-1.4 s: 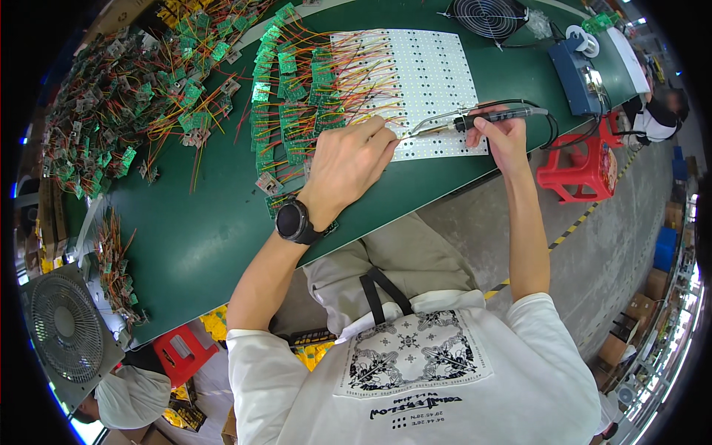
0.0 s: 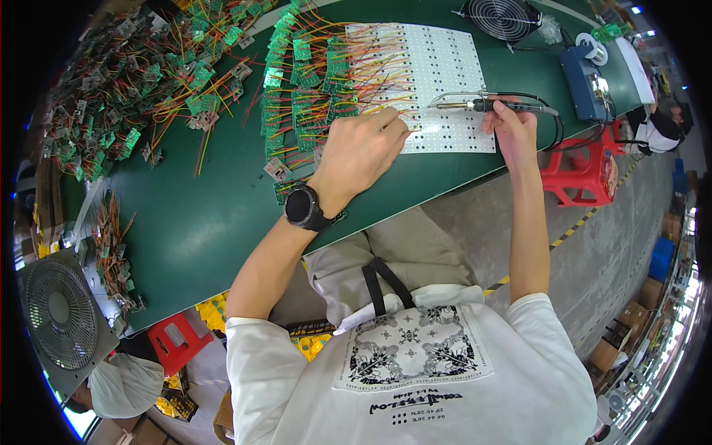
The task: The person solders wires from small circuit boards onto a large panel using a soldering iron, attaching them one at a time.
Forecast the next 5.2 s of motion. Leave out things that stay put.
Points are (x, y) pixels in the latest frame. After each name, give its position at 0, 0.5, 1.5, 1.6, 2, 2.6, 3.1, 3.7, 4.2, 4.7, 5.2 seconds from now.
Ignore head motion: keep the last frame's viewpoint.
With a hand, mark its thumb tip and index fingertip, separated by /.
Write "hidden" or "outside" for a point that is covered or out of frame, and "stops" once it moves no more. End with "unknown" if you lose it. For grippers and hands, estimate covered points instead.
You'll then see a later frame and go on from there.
soldering iron: (495, 106) (524, 75) (514, 74) (514, 74) (510, 72) (516, 75) (514, 77) (519, 87) (503, 123) (496, 127) (495, 127)
small green circuit board with wires: hidden hidden (184, 190) (217, 213) (236, 257) hidden hidden hidden hidden hidden hidden
left hand: (405, 138)/(398, 134) (407, 133)/(401, 127) (191, 199)/(181, 194) (213, 220)/(201, 215) (250, 251)/(244, 246) (344, 158)/(365, 130) (421, 156)/(430, 144) (410, 149)/(415, 135) (403, 155)/(404, 147) (403, 147)/(403, 141) (403, 146)/(403, 140)
right hand: (497, 104)/(490, 98) (517, 72)/(513, 68) (509, 71)/(503, 69) (510, 72)/(504, 68) (510, 71)/(505, 68) (510, 72)/(505, 69) (510, 74)/(505, 69) (516, 86)/(513, 78) (500, 123)/(497, 113) (492, 127)/(491, 117) (492, 128)/(490, 118)

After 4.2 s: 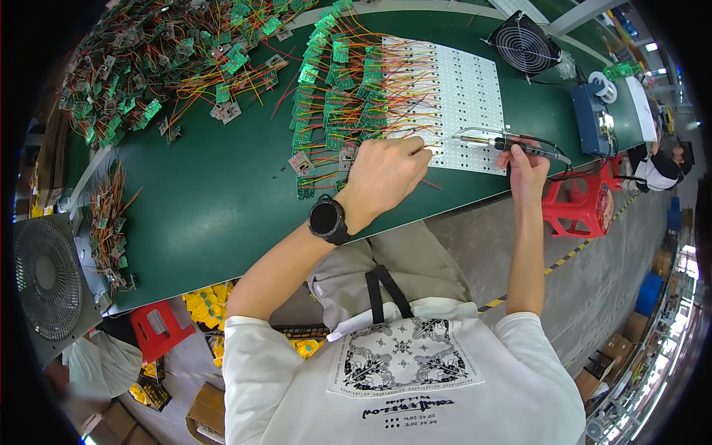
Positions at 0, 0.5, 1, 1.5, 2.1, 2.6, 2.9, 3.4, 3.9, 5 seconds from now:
soldering iron: (515, 146) (509, 149) (507, 149) (507, 149) (512, 147) (511, 148) (509, 150) (507, 153) (506, 153) (538, 92)
left hand: (422, 164)/(424, 157) (423, 157)/(423, 152) (423, 156)/(424, 151) (423, 157)/(423, 152) (423, 156)/(423, 152) (437, 165)/(431, 163) (432, 161)/(428, 157) (429, 158)/(424, 154) (429, 159)/(423, 153) (435, 156)/(433, 144)
right hand: (513, 145)/(511, 137) (505, 149)/(505, 139) (505, 150)/(504, 140) (505, 150)/(503, 140) (513, 147)/(509, 137) (510, 146)/(508, 137) (507, 149)/(507, 139) (506, 152)/(503, 142) (503, 152)/(502, 141) (536, 93)/(533, 90)

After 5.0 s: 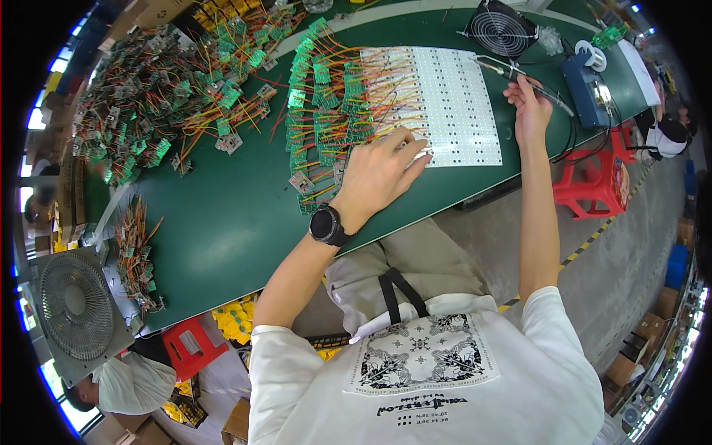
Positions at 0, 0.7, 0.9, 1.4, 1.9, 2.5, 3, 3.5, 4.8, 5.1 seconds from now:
soldering iron: (523, 78) (517, 85) (518, 86) (519, 84) (520, 84) (519, 85) (518, 85) (520, 87) (511, 127) (498, 142)
small green circuit board with wires: hidden hidden hidden (256, 208) (268, 227) (261, 262) (341, 237) (376, 208) hidden hidden
left hand: (424, 160)/(421, 149) (270, 108)/(258, 111) (256, 114)/(252, 112) (240, 211)/(238, 207) (259, 221)/(255, 216) (260, 249)/(253, 247) (334, 226)/(339, 218) (382, 191)/(384, 181) (420, 173)/(422, 167) (414, 172)/(414, 168)
right hand: (521, 79)/(518, 76) (514, 81)/(511, 80) (512, 82)/(509, 80) (513, 82)/(511, 79) (514, 84)/(512, 80) (514, 83)/(511, 79) (516, 84)/(514, 81) (513, 84)/(511, 80) (512, 125)/(510, 117) (494, 143)/(493, 133)

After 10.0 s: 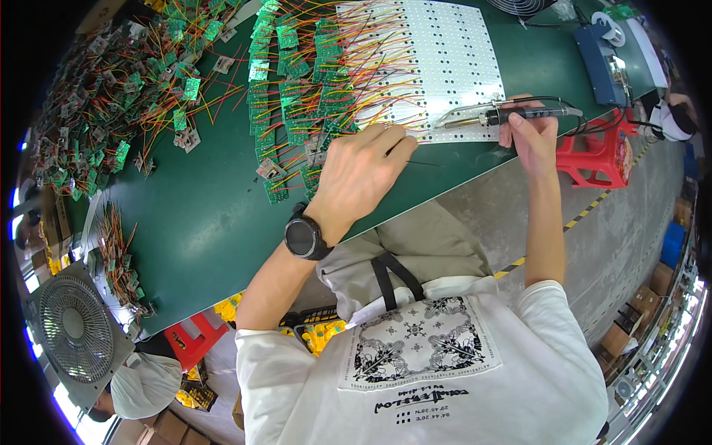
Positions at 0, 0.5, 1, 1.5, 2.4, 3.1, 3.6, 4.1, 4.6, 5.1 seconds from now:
soldering iron: (512, 115) (543, 91) (544, 89) (516, 20) (512, 22) (515, 22) (512, 23) (513, 24) (514, 29) (521, 33)
large white LED panel: (421, 70) (430, 67) (411, 85) (411, 104) (406, 106) stops
small green circuit board with wires: (191, 88) (191, 88) (191, 88) (191, 88) (158, 115) (202, 204) (202, 209) hidden hidden hidden
left hand: (404, 156)/(409, 145) (478, 130)/(476, 79) (469, 136)/(453, 63) (444, 92)/(427, 61) (184, 101)/(172, 92) (198, 212)/(187, 194) (195, 190)/(197, 189) (325, 6)/outside (401, 1)/(402, 6) outside
right hand: (512, 116)/(506, 103) (547, 91)/(542, 82) (551, 92)/(546, 85) (515, 17)/(511, 16) (509, 17)/(505, 16) (509, 17)/(505, 17) (507, 18)/(504, 18) (508, 19)/(506, 20) (510, 26)/(507, 25) (518, 28)/(515, 30)

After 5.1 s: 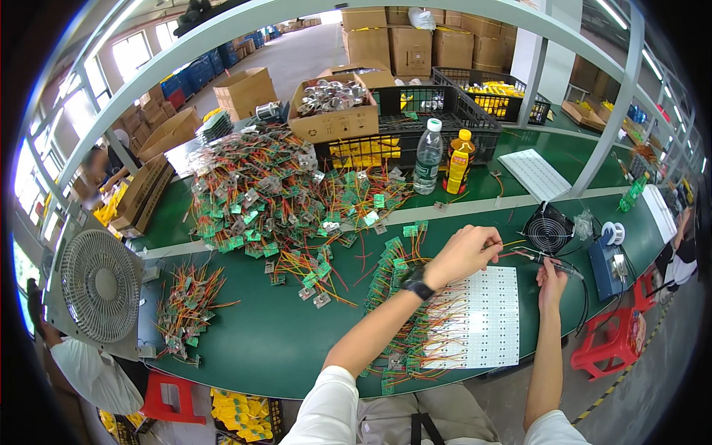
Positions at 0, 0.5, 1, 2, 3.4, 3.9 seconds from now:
soldering iron: (548, 261) (547, 255) (544, 263) (537, 261) stops
left hand: (500, 249)/(495, 252) (482, 263)/(477, 261) (484, 268)/(482, 266) (471, 261)/(470, 258) stops
right hand: (547, 258)/(546, 259) (547, 254)/(545, 253) (545, 260)/(542, 259) (532, 260)/(532, 255) (526, 266)/(524, 261) (535, 262)/(532, 258)

